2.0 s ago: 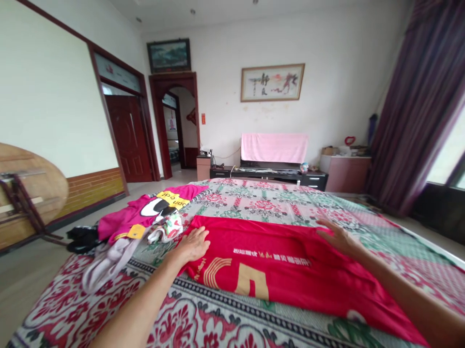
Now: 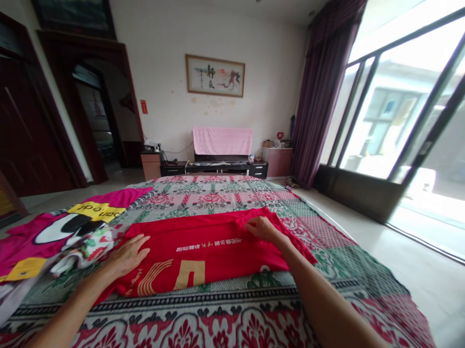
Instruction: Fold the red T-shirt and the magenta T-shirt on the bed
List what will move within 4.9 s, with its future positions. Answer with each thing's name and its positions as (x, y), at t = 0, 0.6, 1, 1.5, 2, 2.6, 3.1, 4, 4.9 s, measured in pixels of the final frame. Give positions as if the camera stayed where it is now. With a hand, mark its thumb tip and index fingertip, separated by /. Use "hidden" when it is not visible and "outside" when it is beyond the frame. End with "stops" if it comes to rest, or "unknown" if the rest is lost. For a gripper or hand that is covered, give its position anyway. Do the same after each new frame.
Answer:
left hand: (145, 248)/(147, 237) (251, 233)/(257, 230) (265, 234)/(267, 236) (258, 229)/(262, 231) (254, 226)/(258, 226) (252, 231)/(257, 230) (255, 236)/(259, 238) (251, 214)/(248, 221) (244, 212)/(243, 218)
right hand: (249, 225)/(251, 232) (275, 209)/(269, 206) (273, 212)/(267, 207) (271, 214)/(266, 204) (274, 213)/(268, 213) (272, 208)/(267, 208) (277, 207)/(272, 205) (269, 222)/(268, 225) (266, 229)/(266, 230)

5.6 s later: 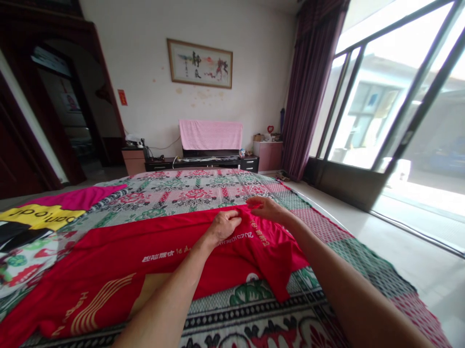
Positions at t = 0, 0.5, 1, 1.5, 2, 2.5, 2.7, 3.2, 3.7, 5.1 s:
left hand: (243, 221)/(245, 223) (224, 225)/(227, 226) (219, 229)/(222, 226) (242, 249)/(250, 241) (252, 259)/(258, 262) (230, 227)/(232, 229) (231, 227)/(233, 228) (232, 238)/(233, 220) (230, 229)/(232, 216) (227, 235)/(226, 222)
right hand: (252, 211)/(247, 204) (258, 213)/(253, 213) (258, 217)/(253, 214) (252, 219)/(248, 222) (252, 221)/(250, 225) (255, 222)/(253, 223) (250, 237)/(251, 236) (261, 215)/(251, 221) (251, 204)/(244, 200) (267, 216)/(266, 219)

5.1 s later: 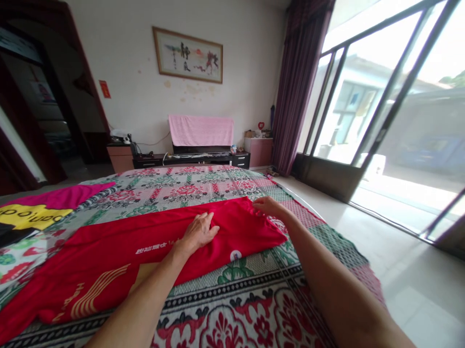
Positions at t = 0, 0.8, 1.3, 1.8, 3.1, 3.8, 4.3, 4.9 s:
red T-shirt: (167, 253) (170, 252) (165, 253) (167, 254) (172, 248) stops
left hand: (217, 226)/(216, 215) (216, 227)/(213, 213) (217, 227)/(212, 212) (217, 224)/(214, 210) (183, 221)/(184, 217) (25, 273)/(51, 256) (31, 273)/(37, 279) unknown
right hand: (254, 208)/(253, 211) (250, 209)/(247, 210) (237, 203)/(237, 205) (238, 199)/(236, 201) (255, 216)/(252, 216) (212, 231)/(202, 233) (211, 231)/(206, 233) (209, 231)/(206, 234)

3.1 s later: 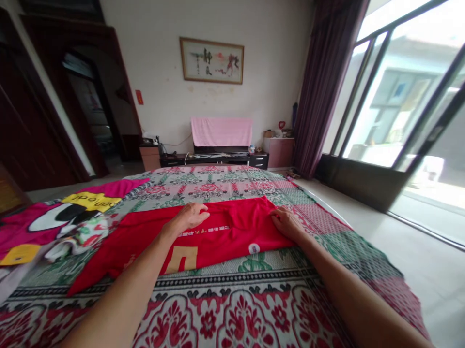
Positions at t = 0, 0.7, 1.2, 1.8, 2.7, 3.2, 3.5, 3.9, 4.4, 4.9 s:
left hand: (207, 215)/(207, 212) (96, 243)/(110, 233) (100, 243)/(103, 248) unknown
right hand: (274, 216)/(270, 217) (233, 226)/(223, 227) (232, 226)/(227, 228) (230, 226)/(227, 229) (229, 208)/(227, 210) (230, 212)/(227, 212) (227, 209)/(229, 215) (221, 211)/(216, 206) (218, 215)/(212, 215) (220, 215)/(215, 215)

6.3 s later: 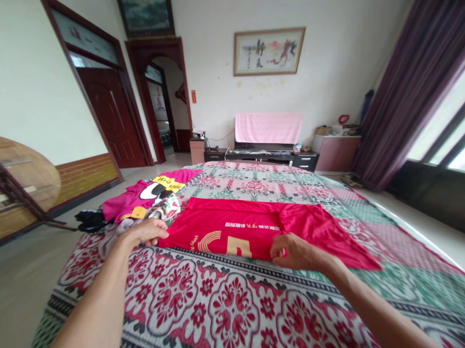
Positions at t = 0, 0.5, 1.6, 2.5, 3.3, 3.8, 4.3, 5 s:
red T-shirt: (252, 232) (253, 231) (251, 231) (251, 232) (255, 229) (250, 229) (261, 229) (281, 230)
left hand: (170, 236)/(166, 235) (192, 224)/(188, 224) (187, 222)/(185, 225) (181, 225)/(173, 229) (177, 231)/(169, 233) (177, 232)/(169, 233) (181, 232)/(181, 231) (226, 240)/(224, 245)
right hand: (279, 259)/(275, 263) (249, 267)/(233, 256) (270, 224)/(268, 212) (274, 221)/(273, 212) (195, 203)/(190, 203) (185, 204)/(190, 202) (202, 195)/(204, 198) (235, 205)/(238, 197)

